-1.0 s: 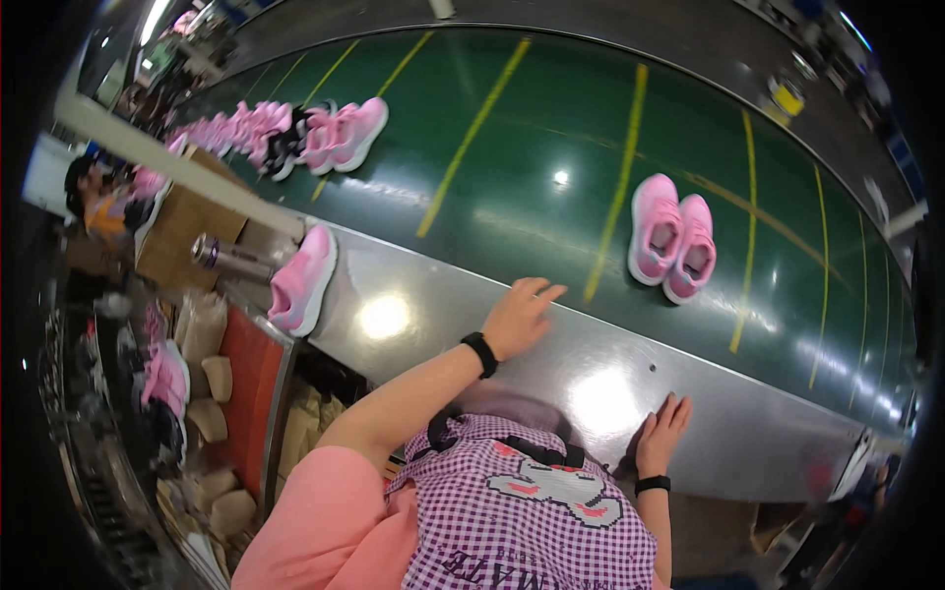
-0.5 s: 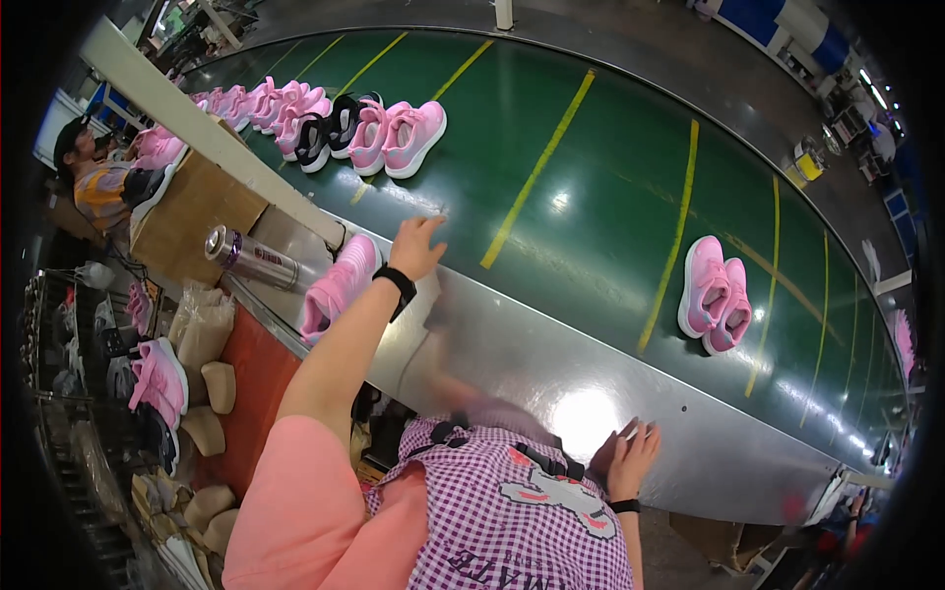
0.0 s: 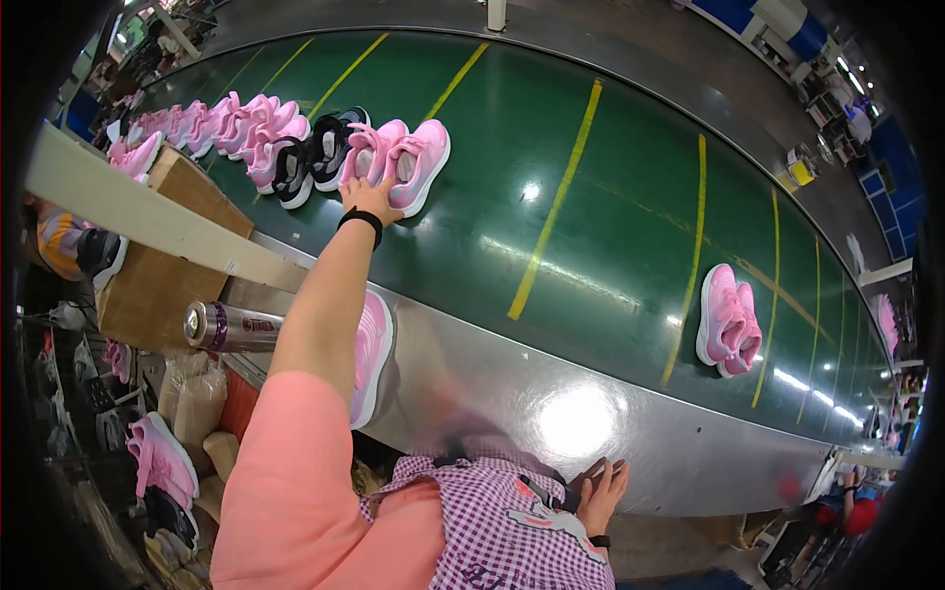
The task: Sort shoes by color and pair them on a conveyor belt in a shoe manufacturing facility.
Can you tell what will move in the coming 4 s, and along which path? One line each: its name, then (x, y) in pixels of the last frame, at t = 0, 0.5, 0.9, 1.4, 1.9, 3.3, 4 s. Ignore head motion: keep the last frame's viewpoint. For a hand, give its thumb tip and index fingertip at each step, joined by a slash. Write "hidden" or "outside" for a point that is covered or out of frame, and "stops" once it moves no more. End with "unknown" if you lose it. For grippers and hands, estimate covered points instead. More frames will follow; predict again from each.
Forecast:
pink sneaker with strap: (369, 159) (387, 235) (470, 374) (500, 423) stops
pink sneaker with strap: (418, 167) (441, 214) (545, 357) (571, 405) (567, 421) (564, 423) (555, 418)
left hand: (401, 212)/(392, 179) (450, 245)/(431, 235) (530, 416)/(519, 398) (576, 464)/(586, 455) (558, 443)/(571, 430) (552, 448)/(565, 441) (519, 471)/(522, 457)
right hand: (588, 483)/(609, 463) (599, 469)/(610, 452) (619, 447)/(627, 426) (573, 431)/(584, 407) (573, 447)/(582, 417) (570, 425)/(564, 438) (565, 437)/(571, 414)

